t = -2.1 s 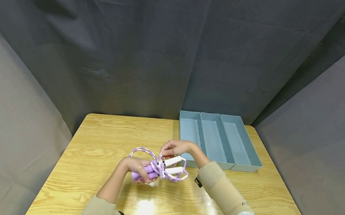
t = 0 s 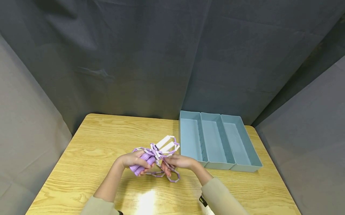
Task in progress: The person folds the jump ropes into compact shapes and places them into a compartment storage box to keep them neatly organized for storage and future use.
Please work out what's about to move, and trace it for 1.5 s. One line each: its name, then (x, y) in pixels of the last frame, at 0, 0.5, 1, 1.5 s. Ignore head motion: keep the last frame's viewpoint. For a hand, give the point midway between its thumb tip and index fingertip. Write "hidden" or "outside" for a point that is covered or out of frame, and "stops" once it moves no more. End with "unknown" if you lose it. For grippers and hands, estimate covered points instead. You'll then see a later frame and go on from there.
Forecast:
purple and white beaded jump rope: (154, 153) (151, 148) (150, 143) (146, 138)
left hand: (156, 166) (156, 161) (156, 155) (154, 150)

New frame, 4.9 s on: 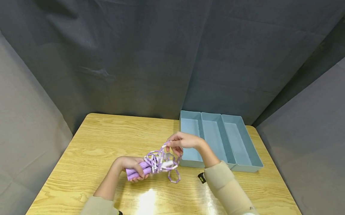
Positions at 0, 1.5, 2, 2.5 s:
purple and white beaded jump rope: hidden (154, 160) (154, 156) (153, 151)

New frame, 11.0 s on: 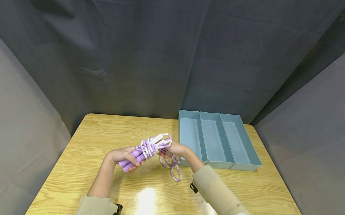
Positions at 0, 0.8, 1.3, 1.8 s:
purple and white beaded jump rope: hidden (147, 142) (147, 138) (144, 134)

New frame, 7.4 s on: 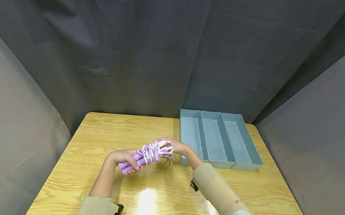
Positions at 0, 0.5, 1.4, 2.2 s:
purple and white beaded jump rope: (149, 154) (149, 151) (148, 141) (147, 133)
left hand: (145, 167) (146, 163) (149, 156) (150, 149)
right hand: (162, 145) (166, 148) (164, 148) (162, 153)

